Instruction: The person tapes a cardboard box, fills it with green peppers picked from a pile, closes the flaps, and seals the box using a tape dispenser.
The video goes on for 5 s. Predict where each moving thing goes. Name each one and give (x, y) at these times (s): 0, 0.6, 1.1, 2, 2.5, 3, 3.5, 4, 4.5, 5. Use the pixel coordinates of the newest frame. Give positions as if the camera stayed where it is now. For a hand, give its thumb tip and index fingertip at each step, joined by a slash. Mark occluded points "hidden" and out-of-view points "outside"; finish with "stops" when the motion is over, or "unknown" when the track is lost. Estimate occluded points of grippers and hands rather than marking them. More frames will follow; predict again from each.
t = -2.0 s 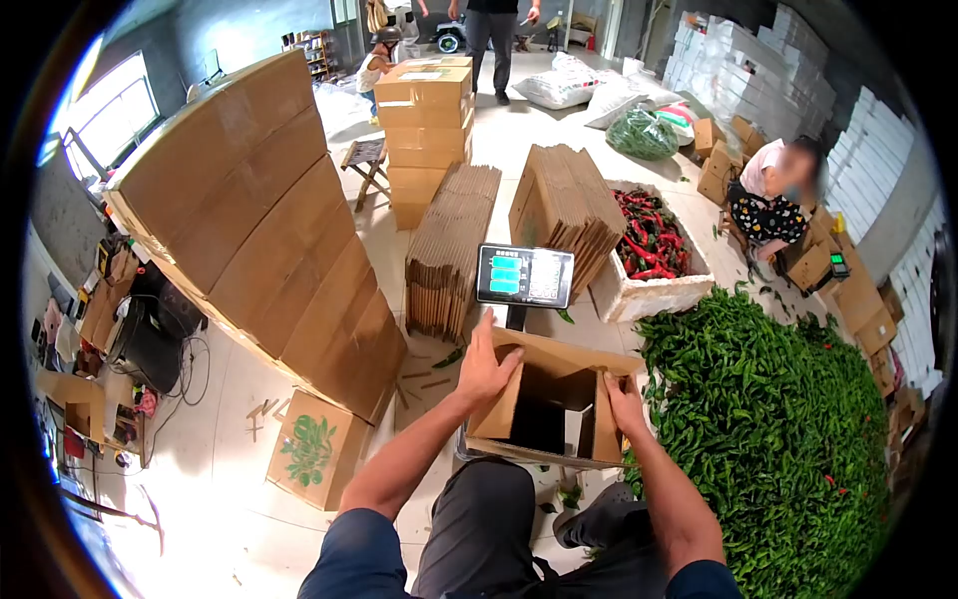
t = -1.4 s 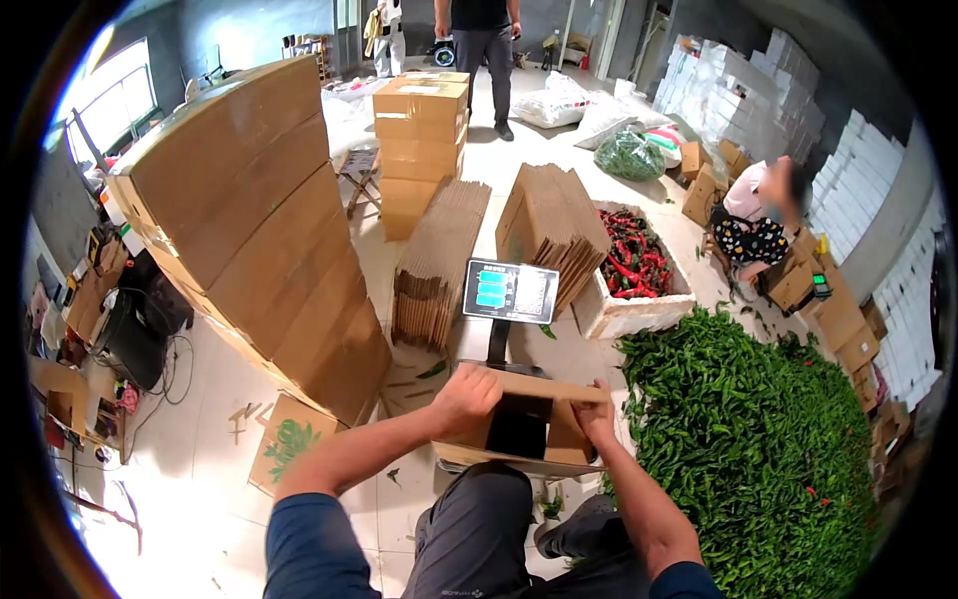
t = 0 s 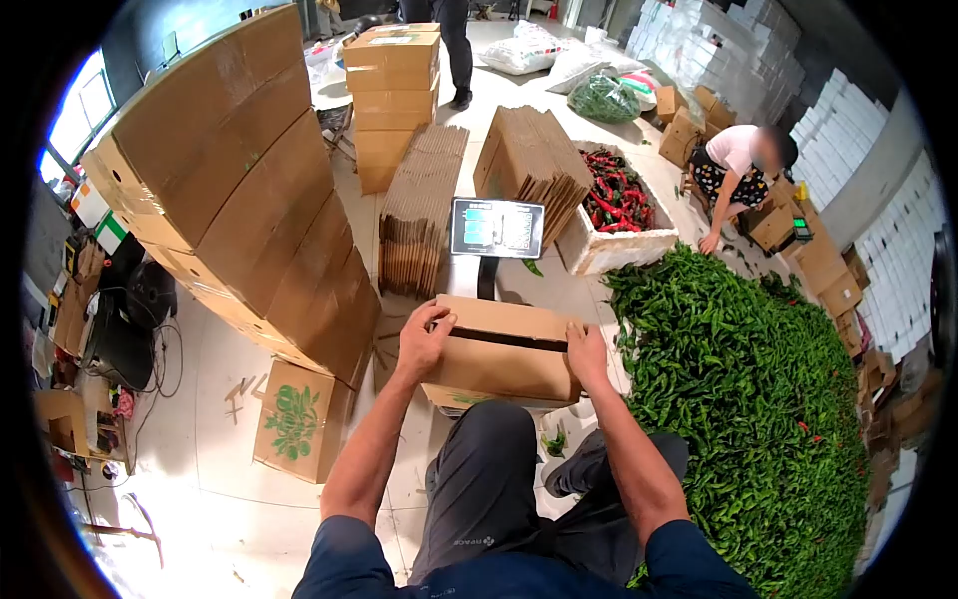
yellow tape dispenser: hidden hidden (601, 366) (601, 366) (601, 366) (594, 367) (606, 292) (555, 334) (547, 341) (546, 340)
left hand: (453, 321)/(446, 310) (453, 322)/(444, 304) (481, 332)/(472, 292) (562, 343)/(544, 298) (544, 343)/(542, 299) (559, 342)/(553, 304) (552, 331)/(541, 299) (531, 312)/(523, 296) (521, 315)/(525, 317) (425, 284)/(426, 292)
right hand: (570, 326)/(584, 327) (566, 320)/(559, 324) (566, 321)/(572, 328) (579, 326)/(568, 327) (587, 405)/(591, 411) (589, 392)/(596, 392) (623, 321)/(630, 300) (574, 352)/(588, 328) stops

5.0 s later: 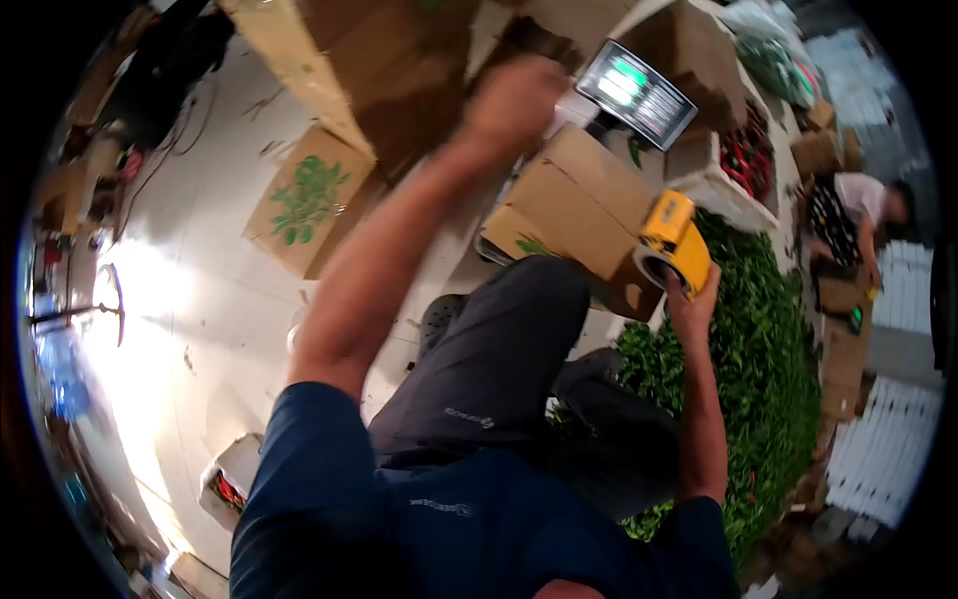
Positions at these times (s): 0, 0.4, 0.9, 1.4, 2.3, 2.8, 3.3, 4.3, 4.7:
cardboard box with green leaf print: (578, 217) (578, 217) (578, 217) (572, 219) (584, 204) (583, 214) (592, 220) (610, 228) (599, 223)
yellow tape dispenser: (672, 247) (649, 226) (631, 214) (632, 218) (632, 217) (635, 218) (638, 220) (662, 291) (665, 285)
left hand: (575, 95)/(565, 106) (487, 112)/(486, 128) (481, 121)/(481, 132) (511, 177)/(500, 180) (557, 184)/(565, 110) (554, 212)/(585, 137) (553, 212)/(576, 159) (586, 230)/(604, 164) (658, 303)/(692, 251)
right hand: (669, 271)/(694, 257) (658, 261)/(687, 246) (639, 258)/(662, 239) (642, 263)/(656, 248) (637, 261)/(666, 244) (645, 258)/(682, 230) (653, 255)/(691, 225) (648, 304)/(669, 292) (649, 300)/(670, 276)

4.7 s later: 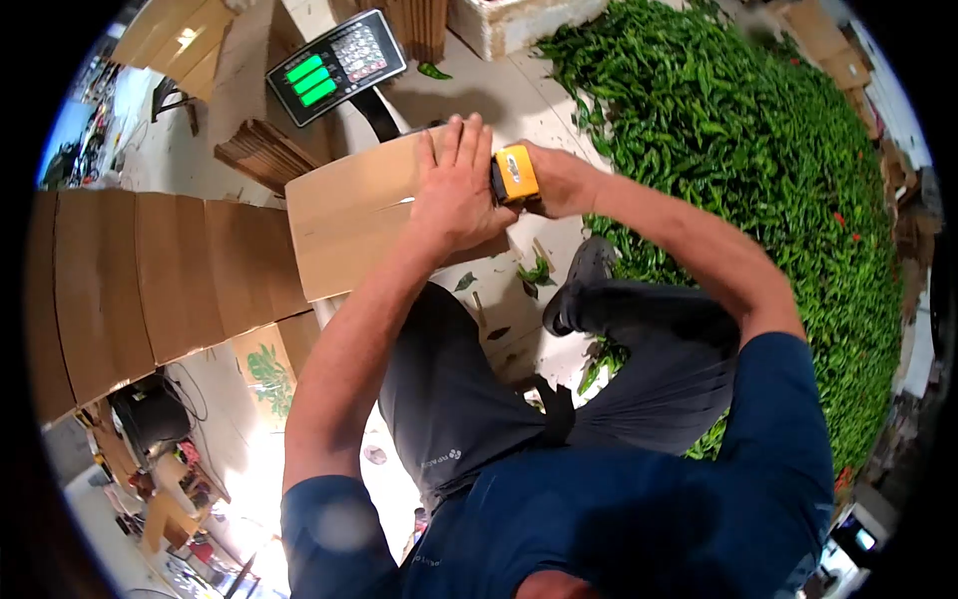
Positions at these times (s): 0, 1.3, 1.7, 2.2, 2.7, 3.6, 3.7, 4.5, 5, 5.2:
cardboard box with green leaf print: (392, 213) (438, 200) (381, 216) (411, 184) (380, 213) (388, 213) (386, 213) (392, 224) (378, 221) (378, 221)
yellow tape dispenser: (516, 175) (537, 204) (544, 200) (544, 200) (544, 200) (544, 200) (544, 200) (544, 200) hidden hidden
left hand: (514, 209)/(485, 130) (448, 179)/(442, 137) (290, 247)/(309, 235) (355, 248)/(369, 244) (286, 269)/(324, 253) (314, 297)/(313, 288) (313, 297)/(313, 290) (410, 380)/(405, 373) (393, 454)/(391, 454) (382, 462)/(376, 462)
right hand: (515, 207)/(506, 167) (536, 185)/(547, 173) (471, 151)/(458, 143) (495, 170)/(499, 183) (489, 156)/(476, 189) (507, 202)/(514, 200) (511, 203)/(518, 199) (491, 196)/(499, 212) (510, 185)/(515, 164) (512, 230)/(521, 206)

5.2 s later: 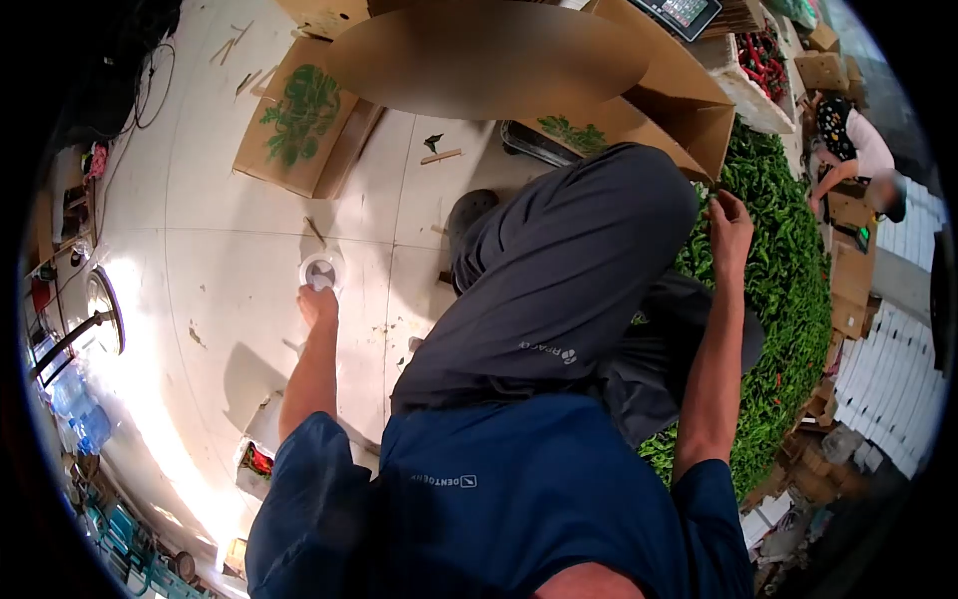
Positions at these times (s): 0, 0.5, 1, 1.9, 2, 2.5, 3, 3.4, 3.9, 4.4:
clear plastic cup: (319, 274) (325, 278) (355, 373) stops
smartphone: (305, 382) (305, 382) (305, 382) hidden hidden hidden hidden hidden (291, 386) (269, 330)
left hand: (323, 290)/(312, 286) (311, 282)/(303, 272) (342, 363)/(339, 352) (347, 383)/(316, 349) (348, 385)/(319, 347) (367, 323)/(327, 302) (360, 310)/(327, 296) (350, 316)/(324, 308) (327, 340)/(312, 340) (339, 324)/(327, 327)
right hand: (714, 197)/(718, 191) (660, 259)/(659, 249) (643, 266)/(643, 254) (617, 273)/(617, 256) (616, 273)/(615, 256) (602, 275)/(600, 258) (603, 277)/(600, 268) (594, 275)/(592, 263) (590, 275)/(589, 254) (588, 267)/(583, 242)

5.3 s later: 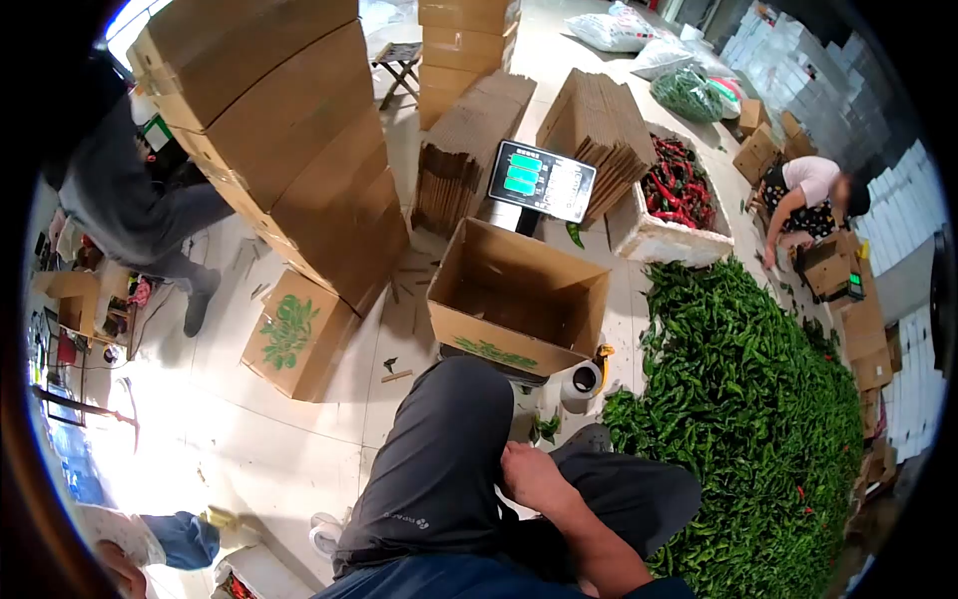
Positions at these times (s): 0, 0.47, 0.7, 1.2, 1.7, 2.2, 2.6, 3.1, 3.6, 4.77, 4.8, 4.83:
left hand: (73, 232)/(70, 206) (91, 227)/(87, 197) (89, 234)/(83, 203) (78, 282)/(58, 252) unknown
right hand: (504, 474)/(506, 458) (498, 471)/(499, 453) (487, 462)/(486, 443) (479, 439)/(478, 432) (497, 457)/(500, 448) (465, 408)/(451, 395) (483, 406)/(476, 395) (476, 414)/(479, 390) (575, 412)/(584, 390) (546, 392)/(548, 371) stops

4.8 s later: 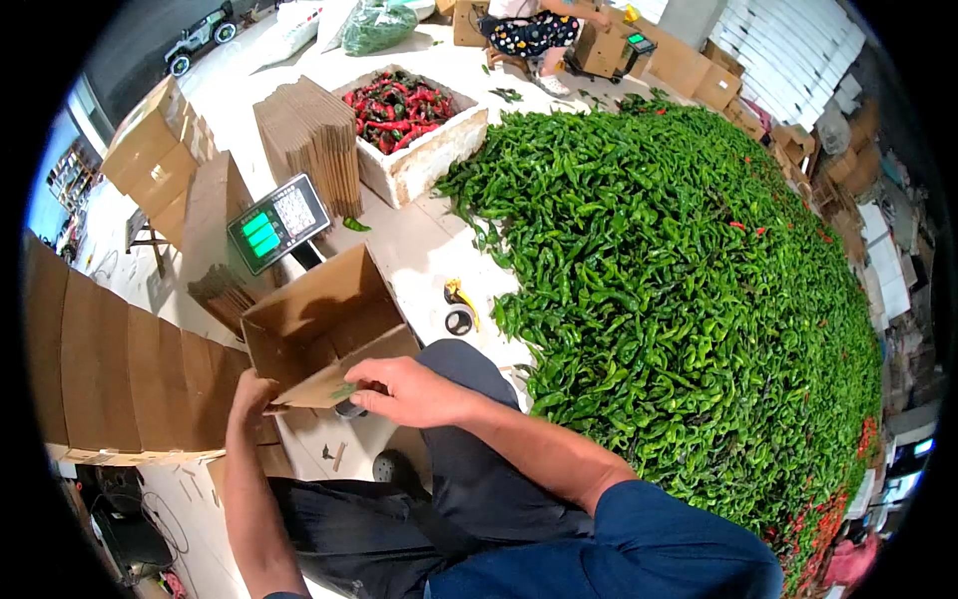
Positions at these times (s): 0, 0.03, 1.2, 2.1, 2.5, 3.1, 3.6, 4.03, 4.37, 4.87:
left hand: (277, 383)/(281, 376) (276, 383)/(281, 376) (300, 405)/(286, 358) (292, 404)/(290, 382) (307, 406)/(303, 408) (456, 411)/(456, 390) (525, 330)/(514, 288) (523, 310)/(510, 303) (531, 299)/(517, 297) (539, 310)/(521, 302)
right hand: (359, 401)/(351, 381) (356, 400)/(349, 380) (386, 399)/(370, 372) (392, 407)/(377, 378) (420, 452)/(414, 431) (545, 385)/(570, 348) (579, 286)/(598, 256) (572, 288)/(587, 267) (556, 309)/(565, 283) (542, 313)/(558, 295)

